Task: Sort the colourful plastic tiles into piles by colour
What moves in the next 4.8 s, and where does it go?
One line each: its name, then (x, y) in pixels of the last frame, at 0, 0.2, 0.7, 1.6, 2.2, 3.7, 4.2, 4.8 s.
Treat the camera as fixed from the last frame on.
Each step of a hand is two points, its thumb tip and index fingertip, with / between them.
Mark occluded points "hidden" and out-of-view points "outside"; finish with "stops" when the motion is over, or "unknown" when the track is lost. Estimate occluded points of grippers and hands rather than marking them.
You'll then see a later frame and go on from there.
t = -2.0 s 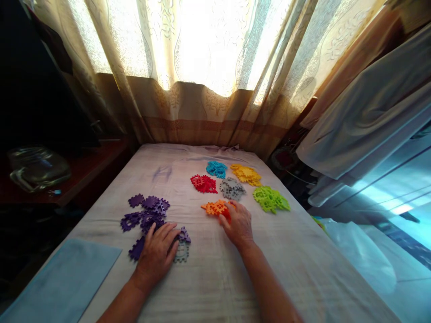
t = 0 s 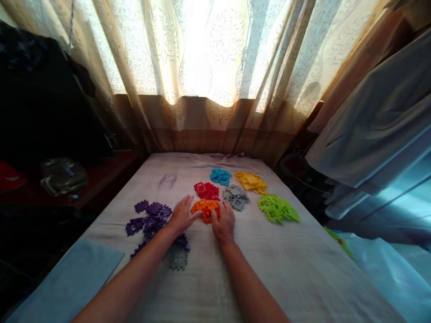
grey square tile: (178, 258) (178, 258) (181, 256) (239, 200) hidden hidden hidden hidden
purple triangular tile: (182, 242) (182, 242) (182, 242) (182, 242) (182, 242) (182, 242) (187, 241) (198, 256)
left hand: (196, 211)/(191, 198) (167, 202)/(164, 194) (159, 211)/(157, 206) (148, 218)/(150, 214) (147, 216)/(150, 214) (157, 219)/(160, 213) (180, 214)/(180, 210) (152, 235)/(153, 226)
right hand: (214, 211)/(216, 202) (210, 224)/(211, 212) (179, 270)/(180, 243) (245, 197)/(242, 202) (192, 242)/(190, 238) (205, 236)/(200, 231) (194, 250)/(192, 234) (207, 256)/(204, 255)

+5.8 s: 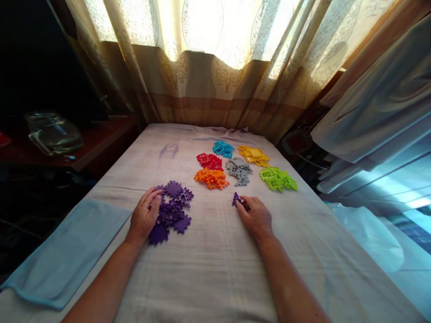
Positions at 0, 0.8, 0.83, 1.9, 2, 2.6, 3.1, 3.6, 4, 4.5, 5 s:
solid purple square tile: (182, 223) (182, 223) (182, 224) (241, 198) (240, 197) (239, 196) (239, 196) hidden hidden hidden hidden
purple square frame tile: hidden hidden hidden hidden hidden (179, 208) (248, 191) (245, 194) (245, 194) (245, 194) hidden
solid purple square tile: (159, 233) (159, 233) (159, 233) (159, 233) (159, 233) (159, 233) (159, 233) (159, 233) (166, 229) (199, 200) (248, 196)
left hand: (158, 197)/(162, 192) (162, 196)/(167, 191) (163, 196)/(167, 191) (163, 195)/(168, 191) (163, 194)/(169, 190) (150, 189)/(158, 185) (143, 189)/(151, 185) (143, 187)/(150, 184) (145, 188)/(152, 184) stops
right hand: (239, 203)/(239, 198) (180, 235)/(187, 216) (180, 235)/(187, 216) (240, 199)/(246, 195) (235, 198)/(238, 194) (185, 216)/(180, 214) (246, 191)/(246, 191) (216, 199)/(213, 197) (176, 235)/(172, 230) (209, 205)/(206, 209) (256, 190)/(252, 196)

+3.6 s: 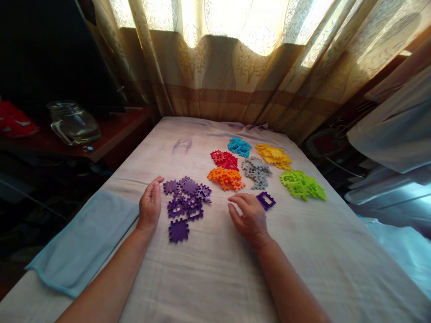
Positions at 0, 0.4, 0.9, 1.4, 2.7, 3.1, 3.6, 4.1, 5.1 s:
solid purple square tile: (178, 231) (178, 231) (215, 204) (266, 202) (269, 202) (269, 202) (269, 202) (269, 202) hidden
purple square frame tile: hidden hidden hidden (195, 206) (235, 200) (254, 200) (253, 201) hidden hidden
small purple openwork tile: hidden hidden hidden (204, 192) (204, 192) (204, 192) (204, 192) (214, 195) (270, 200)
right hand: (232, 202)/(228, 200) (187, 237)/(183, 231) (225, 210)/(221, 213) (277, 197)/(271, 202) (243, 198)/(240, 194) (262, 195)/(260, 194) (212, 202)/(213, 200) (222, 199)/(220, 201) (279, 205)/(275, 204)

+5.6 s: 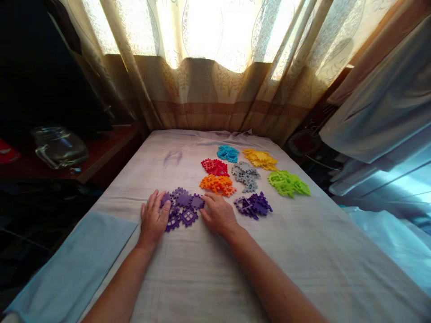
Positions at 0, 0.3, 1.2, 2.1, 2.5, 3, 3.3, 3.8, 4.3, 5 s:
solid purple square tile: (197, 202) (198, 203) (223, 212) (258, 197) (260, 201) (265, 199) (265, 199) hidden hidden hidden
solid purple square tile: (184, 198) (187, 200) (211, 212) (207, 207) (210, 208) (215, 212) (232, 201) (264, 198) (262, 200) (261, 203)
purple window tile: (189, 216) (189, 216) (189, 216) (189, 216) (189, 216) (189, 216) (189, 216) (189, 216) (189, 216) (209, 216)
left hand: (167, 202)/(167, 193) (179, 197)/(177, 188) (201, 212)/(202, 209) (200, 211)/(201, 206) (200, 213)/(203, 207) (201, 215)/(207, 209) (200, 214)/(203, 204) (174, 200)/(174, 195) (187, 206)/(191, 200) (182, 202)/(184, 196)
right hand: (203, 210)/(200, 199) (204, 210)/(202, 207) (228, 208)/(223, 210) (267, 193)/(262, 191) (271, 195)/(266, 195) (219, 220)/(217, 209) (239, 206)/(233, 200) (274, 201)/(268, 195) (244, 208)/(234, 203) (216, 221)/(213, 219)

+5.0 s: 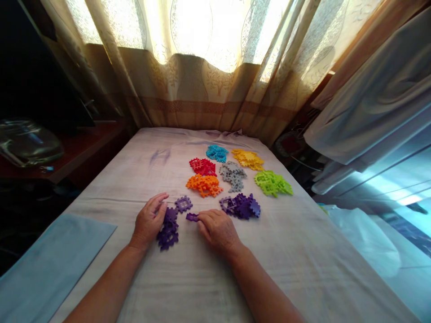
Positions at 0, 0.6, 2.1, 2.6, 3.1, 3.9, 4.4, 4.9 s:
purple window tile: (193, 217) (236, 205) hidden hidden hidden hidden hidden hidden
purple openwork square tile: (183, 204) (183, 204) (242, 201) (241, 203) hidden hidden hidden hidden
purple lattice tile: (169, 229) (169, 229) (169, 229) (169, 229) (169, 229) (170, 228) (246, 200) (241, 201)
left hand: (165, 203)/(168, 196) (164, 203)/(168, 196) (148, 196)/(149, 190) stops
right hand: (199, 222)/(196, 220) (242, 201)/(237, 200) (243, 205)/(246, 194) (242, 206)/(245, 194) (221, 210)/(218, 205) (175, 229)/(176, 224) (252, 202)/(253, 201) (247, 203)/(246, 201)

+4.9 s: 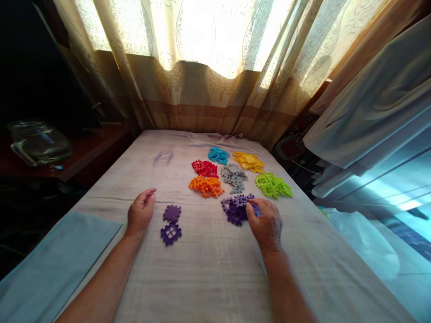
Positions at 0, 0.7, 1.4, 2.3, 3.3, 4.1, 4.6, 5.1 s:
purple window tile: (171, 233) (171, 231) (233, 208) hidden hidden hidden hidden hidden
solid purple square tile: (172, 213) (172, 213) (172, 213) (181, 215) (240, 201) hidden hidden hidden
pile of purple tiles: (239, 210) (239, 210) (239, 210) (239, 210) (239, 210) (239, 210) (194, 199) (196, 193)
left hand: (153, 196)/(154, 190) (153, 195)/(155, 190) (161, 199)/(164, 194) (183, 226)/(181, 209) (191, 228)/(193, 210) (164, 204)/(167, 198) (165, 203)/(165, 194) (184, 213)/(179, 191)
right hand: (248, 203)/(247, 202) (170, 241)/(178, 232) (233, 208)/(233, 217) (212, 220)/(210, 211) (240, 205)/(244, 200) (269, 200)/(264, 198) (196, 186)/(198, 180) (278, 170)/(274, 169)

